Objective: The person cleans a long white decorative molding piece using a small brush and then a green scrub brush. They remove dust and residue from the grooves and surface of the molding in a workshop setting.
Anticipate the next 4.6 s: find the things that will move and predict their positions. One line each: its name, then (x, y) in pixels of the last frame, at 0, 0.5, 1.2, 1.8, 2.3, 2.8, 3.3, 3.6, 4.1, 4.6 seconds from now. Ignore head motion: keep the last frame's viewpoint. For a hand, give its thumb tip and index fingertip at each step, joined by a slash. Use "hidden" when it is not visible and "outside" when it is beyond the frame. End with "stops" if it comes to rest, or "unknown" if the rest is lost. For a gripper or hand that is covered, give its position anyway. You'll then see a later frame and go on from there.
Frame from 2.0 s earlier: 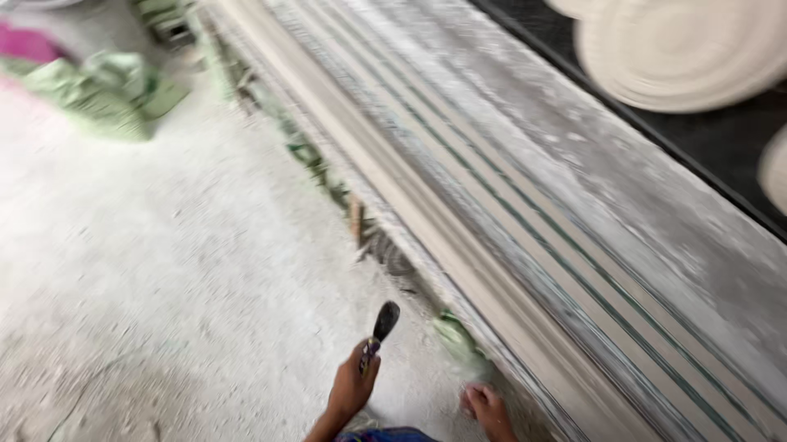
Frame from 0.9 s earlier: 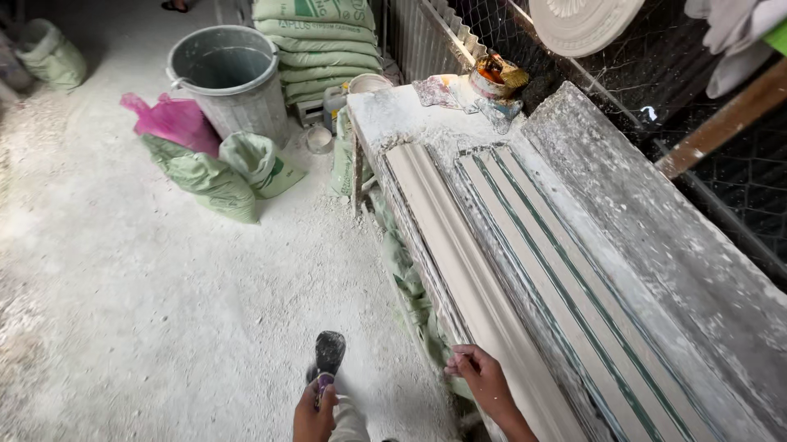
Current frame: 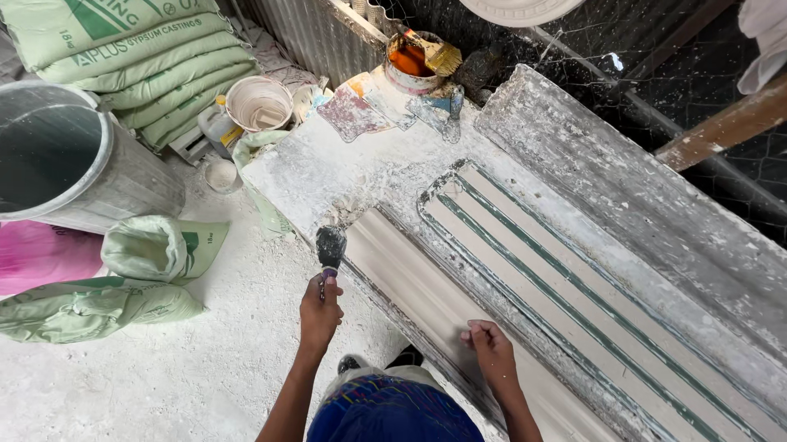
putty knife with purple and yellow handle: (330, 262) (347, 177) (398, 134) (375, 94) stops
green hand brush: hidden hidden outside outside (606, 245) (444, 285) (529, 271) (466, 158) (442, 123) (462, 112)
left hand: (330, 278)/(332, 275) (352, 197)/(351, 200) (395, 147)/(389, 136) (527, 168)/(529, 151) (509, 221)/(516, 211) (442, 266)/(432, 274) (513, 279)/(507, 276) (470, 172)/(466, 179) (448, 141)/(443, 144) (467, 123)/(462, 128)
right hand: (477, 326)/(470, 324) (480, 281)/(474, 279) (580, 268)/(582, 267) outside (668, 248)/(671, 247) (458, 278)/(489, 264) (506, 294)/(521, 292) (547, 329)/(561, 332) (546, 270)/(561, 265) (545, 250)/(571, 248)

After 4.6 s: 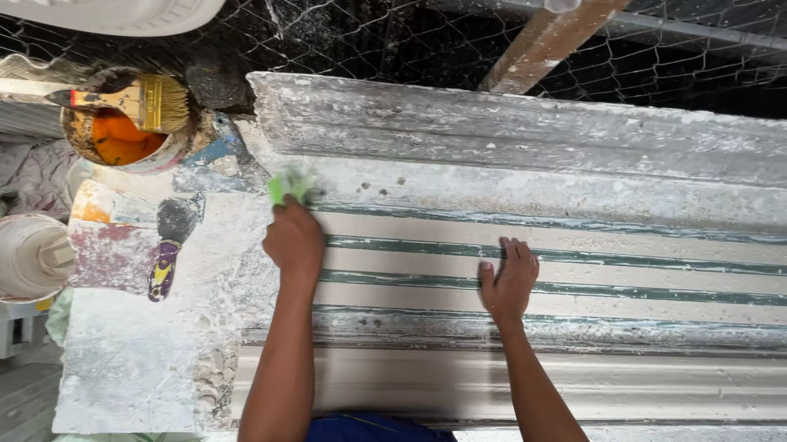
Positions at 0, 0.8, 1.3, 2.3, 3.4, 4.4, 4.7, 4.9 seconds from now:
green hand brush: (290, 189) (477, 188) (395, 210) (535, 298) (239, 310) (97, 357) (199, 307) (128, 329)
left hand: (308, 205)/(308, 210) (486, 205)/(482, 205) (422, 237)/(418, 235) (521, 320)/(509, 294) (214, 310)/(217, 302) (89, 364)/(67, 332) (170, 312)/(153, 284) (95, 335)/(76, 314)
right hand: (488, 262)/(505, 241) (602, 262)/(605, 240) (609, 265)/(616, 234) (597, 301)/(588, 279) (425, 322)/(429, 303) (403, 321)/(401, 311) stops

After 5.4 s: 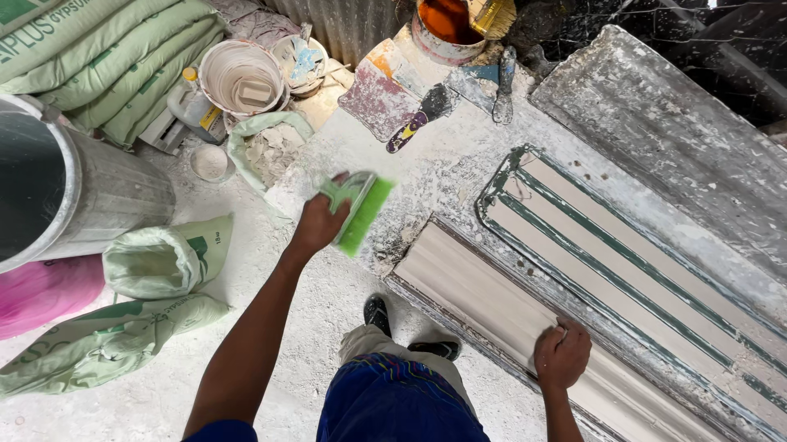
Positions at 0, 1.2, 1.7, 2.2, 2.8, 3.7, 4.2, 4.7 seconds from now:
green hand brush: (358, 207) (337, 259) (548, 421) outside outside outside (593, 377) (669, 435)
left hand: (337, 189)/(333, 161) (341, 269)/(321, 242) (532, 423)/(528, 386) outside outside/(565, 429) outside (601, 389)/(577, 346) (649, 437)/(650, 401)
right hand: (560, 330)/(558, 322) (575, 375)/(584, 362) outside outside outside outside outside outside

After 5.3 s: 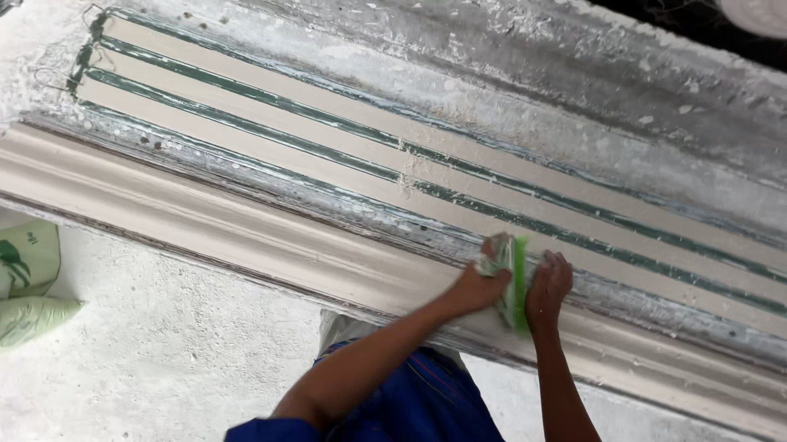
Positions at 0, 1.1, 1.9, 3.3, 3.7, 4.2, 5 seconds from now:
green hand brush: (512, 277) (484, 203) (536, 189) (622, 134) (655, 224) (521, 205) (638, 317)
left hand: (501, 266)/(497, 247) (489, 219)/(483, 176) (528, 169)/(536, 146) (582, 157)/(600, 125) (658, 229)/(658, 215) (552, 210)/(543, 178) (620, 309)/(607, 277)
right hand: (543, 267)/(544, 255) (520, 230)/(537, 211) (575, 217)/(596, 202) (669, 241)/(681, 223) (675, 251)/(685, 234) (710, 273)/(695, 264) (640, 300)/(646, 277)

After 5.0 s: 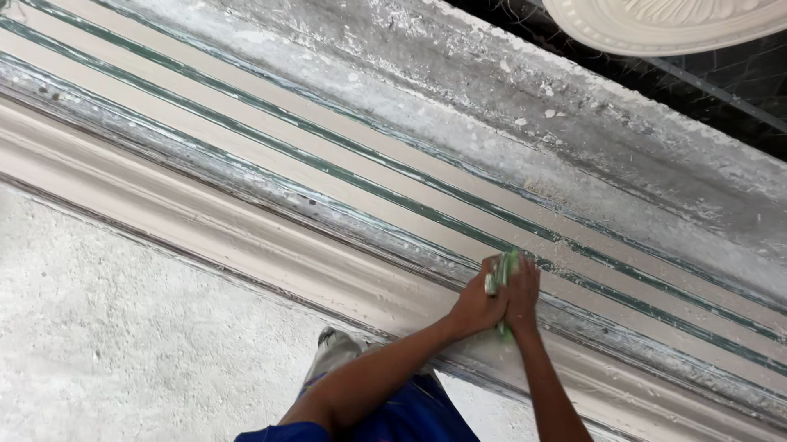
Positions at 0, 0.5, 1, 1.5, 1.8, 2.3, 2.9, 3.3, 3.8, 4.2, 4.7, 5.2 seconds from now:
green hand brush: (504, 285) (428, 290) (161, 189) (347, 237) (231, 251) (333, 283) (512, 407) (390, 275) (437, 238) (594, 369) (394, 227) (452, 197)
left hand: (489, 276)/(482, 248) (415, 254)/(410, 235) (177, 170)/(157, 141) (311, 235)/(306, 202) (237, 247)/(216, 223) (315, 298)/(306, 261) (502, 415)/(508, 373) (423, 287)/(396, 250) (428, 245)/(409, 215) (570, 344)/(558, 312) (397, 238)/(380, 213) (461, 215)/(443, 184)
right hand: (516, 275)/(526, 256) (494, 315)/(512, 307) (489, 364)/(475, 376) (476, 357)/(468, 355) (481, 366)/(463, 373) (486, 382)/(479, 375) (557, 406)/(539, 392) (599, 425)/(573, 423) (610, 426)/(596, 421) (616, 354)/(609, 342) (602, 335)/(617, 318) (608, 338)/(623, 322)

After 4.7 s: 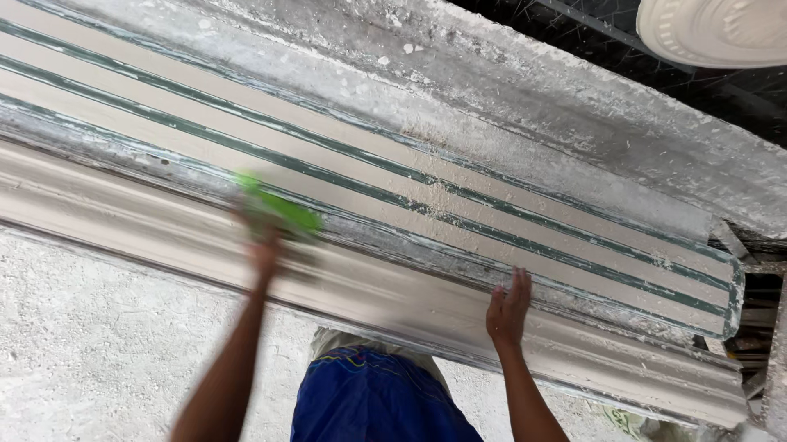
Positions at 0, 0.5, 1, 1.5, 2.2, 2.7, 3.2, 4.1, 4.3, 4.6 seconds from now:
green hand brush: (277, 210) (331, 171) (454, 203) (508, 198) (532, 157) (498, 159) (438, 154) (596, 261) (605, 263) (382, 253)
left hand: (281, 221)/(259, 197) (341, 189)/(322, 159) (450, 202)/(441, 158) (503, 207)/(496, 171) (515, 166)/(515, 150) (510, 162)/(506, 156) (464, 169)/(455, 157) (590, 277)/(583, 241) (593, 268)/(580, 238) (402, 243)/(381, 234)
right hand: (499, 292)/(513, 273) (504, 294)/(519, 277) (538, 246)/(559, 237) (544, 227)/(561, 216) (536, 221)/(556, 212) (534, 228)/(545, 217) (645, 273)/(655, 258) (648, 290)/(632, 284) (659, 283)/(652, 273) (641, 331)/(624, 334)

